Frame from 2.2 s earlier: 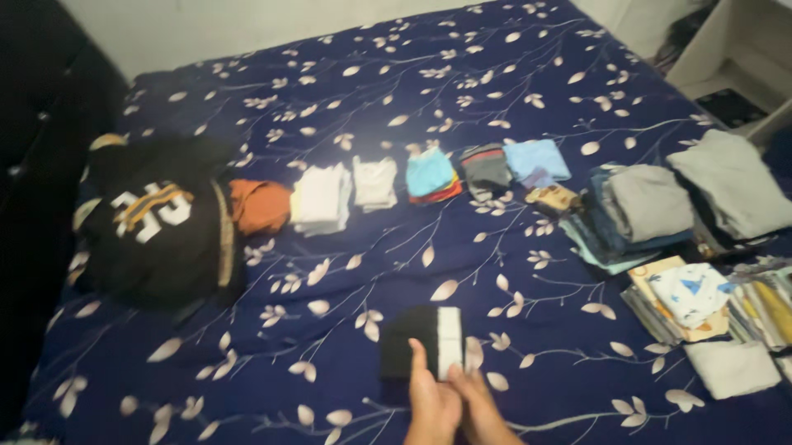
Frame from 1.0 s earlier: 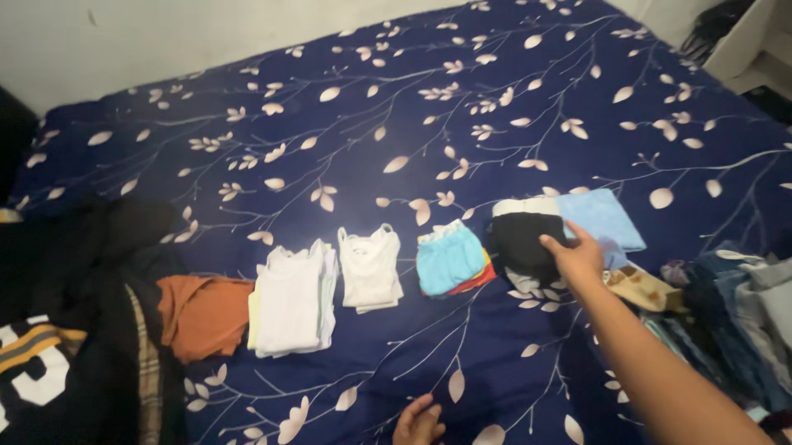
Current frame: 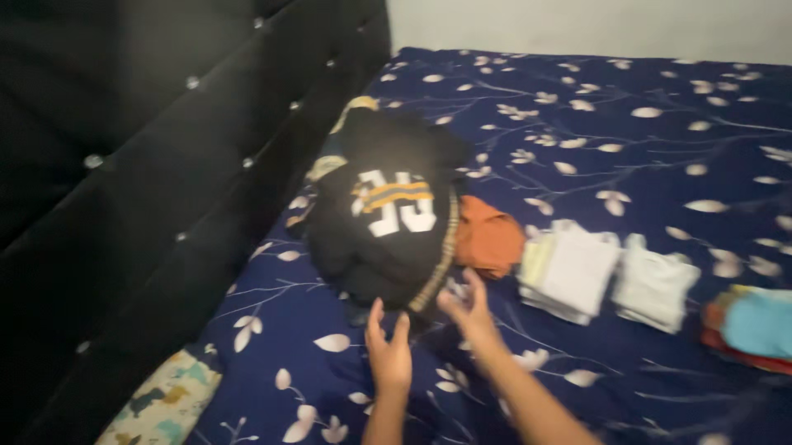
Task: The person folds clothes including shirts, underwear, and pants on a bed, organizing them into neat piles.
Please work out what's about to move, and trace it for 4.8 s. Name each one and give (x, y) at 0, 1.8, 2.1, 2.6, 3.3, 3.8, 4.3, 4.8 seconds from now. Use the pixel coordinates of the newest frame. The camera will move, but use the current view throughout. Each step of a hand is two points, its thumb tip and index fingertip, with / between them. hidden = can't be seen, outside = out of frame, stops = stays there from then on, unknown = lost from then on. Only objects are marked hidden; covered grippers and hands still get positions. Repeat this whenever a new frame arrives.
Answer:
black SERENADE T-shirt: (384, 222) (251, 358) (266, 385) outside outside outside outside outside
bunch of black clothes with plaid trim: (433, 272) (246, 343) hidden hidden hidden hidden hidden hidden
right hand: (446, 298)/(469, 274) (293, 377)/(309, 355) (348, 352)/(328, 349) unknown

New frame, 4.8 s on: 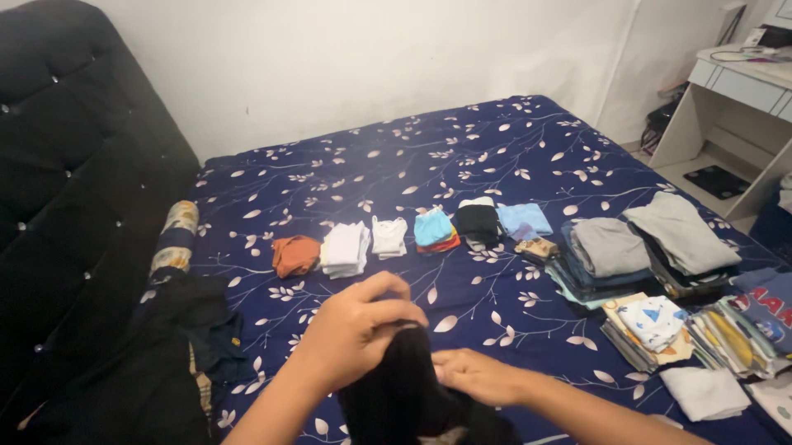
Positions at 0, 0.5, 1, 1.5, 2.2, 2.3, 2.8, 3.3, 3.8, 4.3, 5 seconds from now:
black SERENADE T-shirt: (415, 402) (428, 333) (443, 241) (428, 258) (462, 289) (479, 283) (568, 234) (411, 365) (398, 370) (408, 356) (462, 385)
left hand: (399, 325)/(418, 319) (363, 278)/(382, 252) (325, 172)/(327, 161) (258, 131)/(267, 124) (325, 136)/(315, 139) (345, 137)/(335, 139) (379, 135)/(393, 128) (261, 339)/(255, 333) outside outside outside
right hand: (433, 368)/(416, 371) (551, 218)/(536, 212) (573, 147)/(568, 119) (567, 188)/(551, 167) (643, 212)/(643, 212) (654, 211)/(653, 213) (741, 253)/(735, 236) outside (530, 401)/(528, 374) (538, 357)/(548, 363) (621, 408)/(630, 399)

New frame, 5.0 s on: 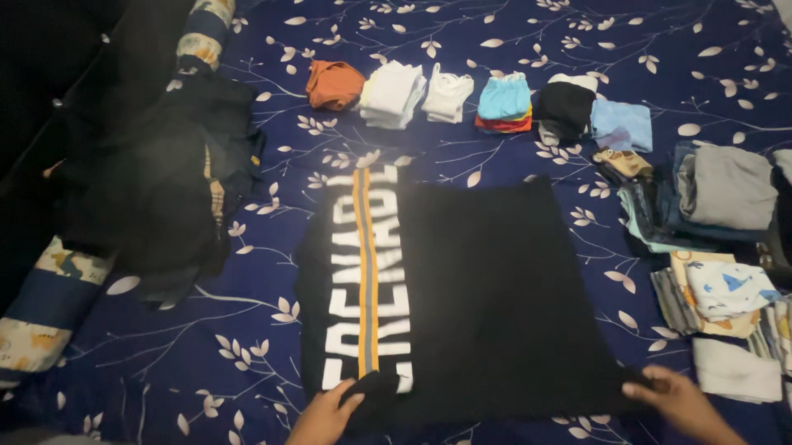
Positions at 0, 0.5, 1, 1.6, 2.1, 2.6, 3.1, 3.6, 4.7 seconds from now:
black SERENADE T-shirt: (458, 297) (440, 278) (438, 255) (432, 206) (450, 215) (439, 193) (440, 212) (440, 211) (440, 256)
left hand: (359, 395)/(351, 379) (323, 256)/(304, 246) (342, 179)/(331, 193) (337, 143)/(342, 145) (362, 178)/(351, 177) (334, 103)/(330, 100) (378, 186)/(371, 165) (341, 163)/(326, 155) (303, 350)/(309, 339)
right hand: (618, 382)/(634, 377) (564, 269)/(578, 270) (543, 199)/(560, 209) (551, 164)/(570, 158) (381, 151)/(392, 164) (390, 129)/(398, 126) (499, 201)/(509, 184) (550, 186)/(568, 180) (565, 368)/(563, 344)

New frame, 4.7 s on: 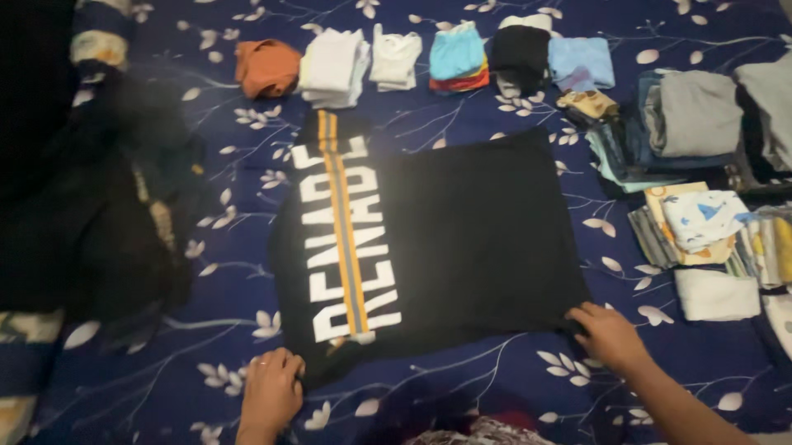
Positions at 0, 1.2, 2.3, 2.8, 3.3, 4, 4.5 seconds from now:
black SERENADE T-shirt: (427, 247) (427, 229) (425, 233) (429, 247) (434, 252) (431, 252) (426, 253)
left hand: (296, 382)/(301, 368) (310, 304)/(287, 301) (280, 327)/(273, 322) (267, 350)/(261, 329) (275, 366)/(263, 332) (385, 291)/(377, 270) (275, 314)/(258, 296)
right hand: (577, 340)/(571, 316) (561, 254)/(581, 230) (581, 273)/(583, 248) (598, 290)/(598, 268) (605, 295)/(608, 270) (521, 275)/(526, 253) (540, 253)/(555, 232)

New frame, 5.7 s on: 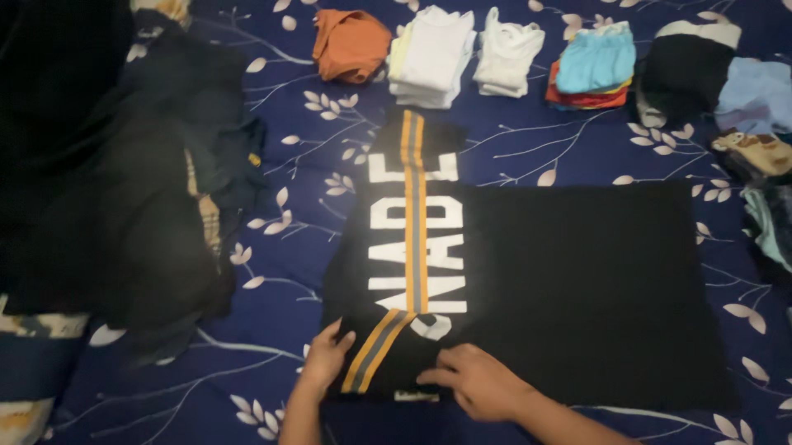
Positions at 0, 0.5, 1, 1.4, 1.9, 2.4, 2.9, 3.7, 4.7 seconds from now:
black SERENADE T-shirt: (514, 297) (514, 285) (516, 281) (515, 333) (520, 336) (518, 334) (498, 340) (420, 332) (462, 235)
left hand: (355, 331)/(346, 317) (372, 212)/(342, 203) (354, 193)/(352, 190) (363, 328)/(356, 333) (356, 344)/(345, 354) (352, 320)/(335, 303) (435, 357)/(432, 314) (328, 308)/(358, 314) (384, 245)/(417, 232)
right hand: (458, 386)/(426, 375) (615, 228)/(621, 198) (687, 233)/(679, 217) (668, 380)/(666, 350) (638, 368)/(641, 351) (429, 307)/(431, 280) (633, 339)/(670, 316) (377, 375)/(381, 331) (472, 363)/(440, 347)

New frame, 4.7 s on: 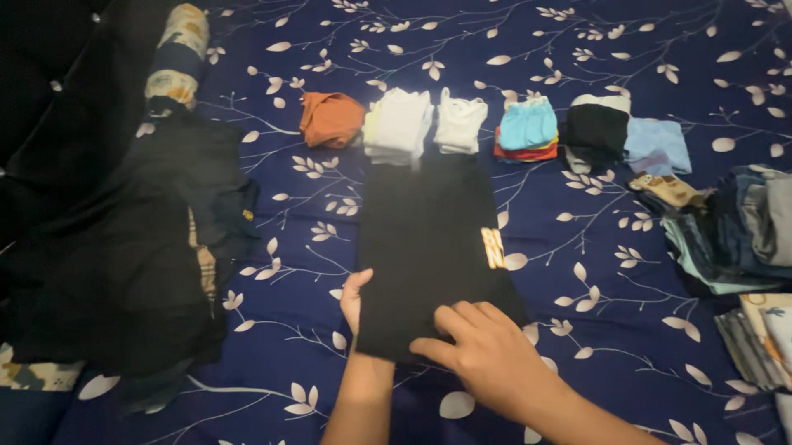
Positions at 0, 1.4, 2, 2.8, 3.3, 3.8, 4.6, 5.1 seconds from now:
black SERENADE T-shirt: (433, 260) (402, 315) (263, 259) (243, 66) (257, 97) stops
navy shirt with yellow print: (225, 204) (225, 204) (225, 204) (225, 204) (225, 204) (200, 216) (321, 358) outside
left hand: (366, 272)/(395, 259) (332, 335)/(333, 278) (166, 255)/(197, 212) (197, 80)/(171, 68) (221, 153)/(203, 136) (202, 220)/(198, 196) (197, 217)/(227, 202) outside/(442, 428)
right hand: (446, 361)/(418, 349) (445, 280)/(420, 282) (299, 235)/(289, 232) (261, 74)/(306, 52) (260, 163)/(289, 143) (242, 218)/(248, 216) (403, 210)/(435, 188) (549, 428)/(548, 362)

